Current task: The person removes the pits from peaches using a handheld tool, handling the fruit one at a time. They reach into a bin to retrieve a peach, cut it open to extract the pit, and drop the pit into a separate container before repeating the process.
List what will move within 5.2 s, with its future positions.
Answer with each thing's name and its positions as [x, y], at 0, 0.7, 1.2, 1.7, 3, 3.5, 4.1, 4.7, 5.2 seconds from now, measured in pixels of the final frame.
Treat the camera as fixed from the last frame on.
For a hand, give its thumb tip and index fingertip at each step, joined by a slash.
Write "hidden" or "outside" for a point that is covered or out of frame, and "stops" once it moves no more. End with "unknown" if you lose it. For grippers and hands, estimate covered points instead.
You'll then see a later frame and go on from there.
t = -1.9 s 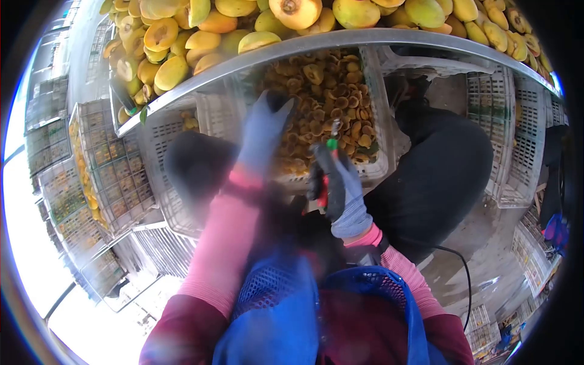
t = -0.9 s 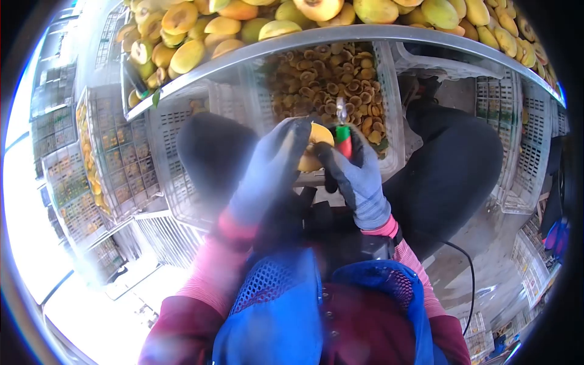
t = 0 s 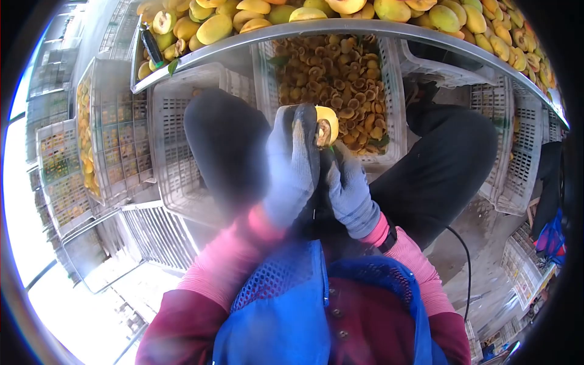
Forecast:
red and green pitting tool: [330, 149] [335, 145] [337, 162] [332, 162] [344, 97] [321, 148] [326, 163] [328, 154] [331, 163]
yellow peach half: [321, 126] [324, 123] [331, 129] [331, 135] hidden hidden hidden hidden hidden
yellow peach half: [214, 29] [214, 29] [214, 29] [214, 29] [307, 114] [309, 124] [321, 131] [326, 127] [330, 133]
left hand: [303, 113]/[309, 113] [318, 125]/[313, 106] [325, 115]/[330, 106] [332, 127]/[334, 115] [297, 137]/[284, 84] [309, 128]/[296, 103] [314, 120]/[315, 108] [310, 104]/[317, 105] [312, 103]/[340, 111]
right hand: [326, 165]/[329, 141] [325, 160]/[331, 138] [346, 147]/[327, 176] [345, 147]/[342, 180] [325, 105]/[315, 107] [314, 162]/[319, 143] [333, 147]/[317, 182] [334, 141]/[328, 174] [338, 149]/[337, 184]

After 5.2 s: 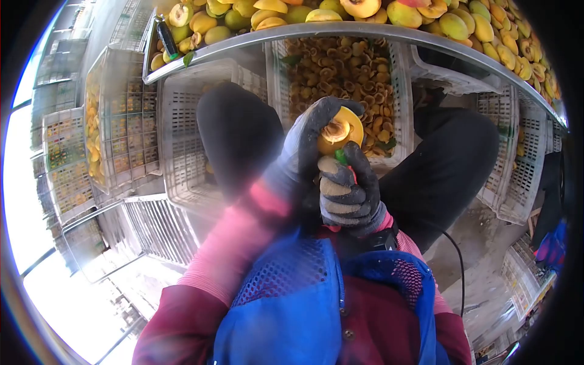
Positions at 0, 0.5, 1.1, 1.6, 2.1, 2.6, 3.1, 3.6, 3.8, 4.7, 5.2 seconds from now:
red and green pitting tool: [342, 158] [338, 155] [344, 147] [355, 128] [368, 96] [341, 132] [359, 124] [356, 117] [340, 111] [347, 144] [346, 142]
yellow peach half: [340, 131] [323, 127] hidden hidden hidden hidden hidden hidden hidden hidden hidden
yellow peach half: [271, 5] [271, 5] [271, 5] outside [342, 96] [326, 103] [184, 93] hidden hidden hidden hidden
yellow peach half: hidden hidden hidden hidden hidden hidden hidden [226, 19] [264, 55] [338, 114] [340, 116]
left hand: [327, 99]/[353, 109] [306, 108]/[318, 109] [173, 88]/[164, 83] outside [339, 77]/[338, 80] [318, 102]/[315, 91] [188, 88]/[181, 86] [235, 16]/[228, 10] [259, 48]/[260, 32] [327, 105]/[329, 91] [331, 108]/[333, 95]
right hand: [349, 145]/[348, 178] [348, 140]/[347, 173] [349, 129]/[336, 151] [359, 120]/[345, 135] [355, 99]/[349, 97] [332, 145]/[338, 130] [360, 122]/[342, 133] [356, 114]/[346, 122] [343, 116]/[332, 115] [335, 158]/[346, 130] [339, 155]/[338, 133]

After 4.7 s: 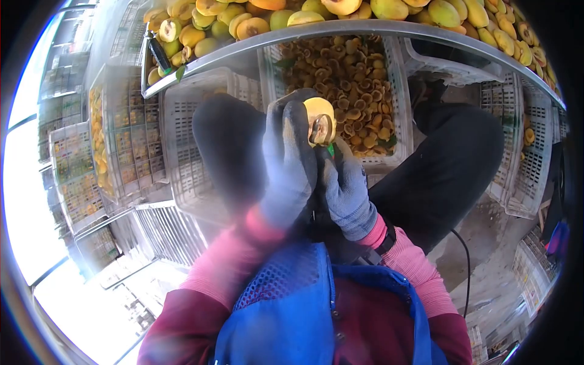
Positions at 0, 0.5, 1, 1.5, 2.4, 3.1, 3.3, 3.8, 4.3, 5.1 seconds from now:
red and green pitting tool: [330, 150] [331, 147] [325, 166] [361, 144] [348, 126] [346, 129] [343, 116] [339, 108] [326, 147] [333, 148]
yellow peach half: [253, 28] [253, 28] [253, 28] [253, 28] [253, 26] [242, 21] [247, 28] [307, 108] [316, 122] [164, 102]
peach pit: [319, 129] [323, 127] [319, 136] [350, 105] hidden hidden hidden hidden hidden hidden
left hand: [304, 113]/[307, 98] [311, 114]/[314, 100] [319, 114]/[327, 107] [277, 99]/[316, 106] [255, 28]/[254, 10] [241, 25]/outside [247, 34]/[239, 8] [293, 89]/[307, 89] [296, 109]/[312, 108] [178, 97]/[161, 91]
right hand: [318, 165]/[329, 136] [324, 161]/[324, 138] [325, 154]/[314, 172] [360, 131]/[358, 163] [353, 114]/[339, 134] [349, 121]/[338, 135] [346, 109]/[332, 121] [321, 125]/[325, 113] [318, 162]/[321, 139] [340, 134]/[332, 154]

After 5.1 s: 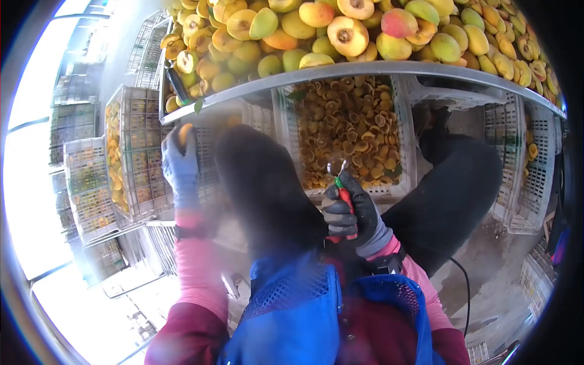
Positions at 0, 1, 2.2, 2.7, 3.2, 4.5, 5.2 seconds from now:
red and green pitting tool: [340, 186] [345, 147] [342, 192] [341, 201] [338, 198] [334, 145] [332, 175]
yellow peach half: hidden [321, 142] [337, 173] [340, 174] [307, 169] hidden hidden
yellow peach half: hidden hidden hidden hidden hidden [299, 128] [320, 151]
peach pit: hidden [324, 144] [335, 176] [336, 180] [332, 175] hidden hidden
left hand: [198, 132]/[182, 125] [323, 155]/[315, 115] [329, 156]/[338, 155] [334, 152]/[348, 160] [299, 156]/[308, 151] [299, 152]/[298, 111] [296, 143]/[313, 139]
right hand: [347, 173]/[339, 193] [336, 152]/[329, 144] [335, 204]/[339, 187] [347, 188]/[335, 214] [344, 184]/[336, 211] [338, 139]/[332, 157] [327, 186]/[332, 173]

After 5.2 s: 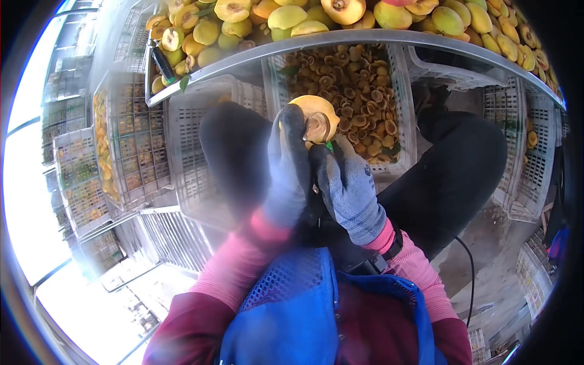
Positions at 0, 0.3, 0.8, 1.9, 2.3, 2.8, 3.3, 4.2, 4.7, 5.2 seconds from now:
red and green pitting tool: [328, 146] [334, 149] [322, 156] [332, 147] [325, 117] [332, 149] [355, 166] [333, 115] [326, 139] [332, 155]
yellow peach half: [314, 120] [315, 124] [314, 131] hidden hidden hidden hidden hidden hidden hidden
yellow peach half: [233, 9] [233, 9] [233, 9] [232, 7] [287, 96] [318, 120] [323, 138] hidden hidden hidden
yellow peach half: hidden hidden hidden hidden hidden hidden hidden [275, 61] [312, 112] [323, 127]
left hand: [287, 110]/[307, 108] [309, 118]/[311, 110] [316, 122]/[317, 102] [233, 15]/[209, 2] [283, 85]/[274, 65] [303, 105]/[311, 91] [309, 126]/[312, 116] [276, 55]/[270, 45] [294, 105]/[293, 90] [320, 117]/[316, 94]
right hand: [323, 159]/[328, 145] [323, 169]/[328, 152] [317, 177]/[311, 175] [339, 135]/[327, 153] [335, 118]/[323, 119] [323, 160]/[325, 141] [364, 143]/[360, 182] [339, 112]/[322, 122] [319, 149]/[325, 134] [324, 170]/[328, 149]

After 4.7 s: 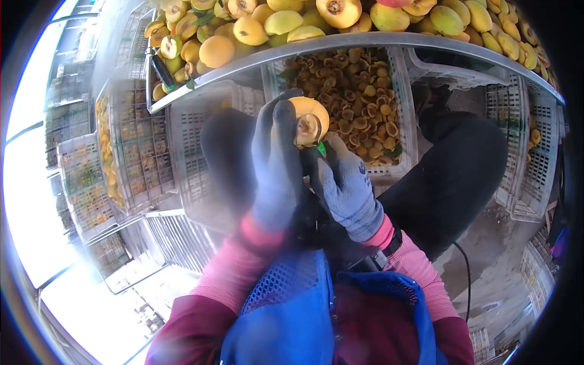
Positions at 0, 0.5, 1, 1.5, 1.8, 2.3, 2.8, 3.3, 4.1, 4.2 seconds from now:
red and green pitting tool: [321, 149] [329, 163] [327, 156] [324, 179] [329, 167] [327, 149] [330, 113] [282, 75] [265, 110] [274, 121]
yellow peach half: [308, 121] [318, 137] [323, 138] [318, 149] [297, 140] hidden hidden hidden hidden hidden
orange-yellow peach: [216, 51] [216, 51] [216, 51] [216, 51] [216, 51] [216, 48] [294, 106] [255, 85] [229, 113] [246, 113]
left hand: [289, 115]/[289, 98] [315, 127]/[311, 104] [324, 137]/[323, 114] [313, 136]/[327, 125] [268, 121]/[294, 121] [223, 55]/[200, 36] [257, 89]/[283, 88] [239, 83]/[249, 73] [223, 106]/[224, 87] [233, 116]/[231, 87]
right hand: [315, 159]/[321, 143] [321, 178]/[325, 157] [320, 184]/[317, 167] [331, 163]/[334, 198] [337, 153]/[335, 185] [333, 137]/[322, 158] [326, 111]/[316, 111] [252, 103]/[263, 69] [249, 119]/[258, 118] [264, 118]/[267, 121]

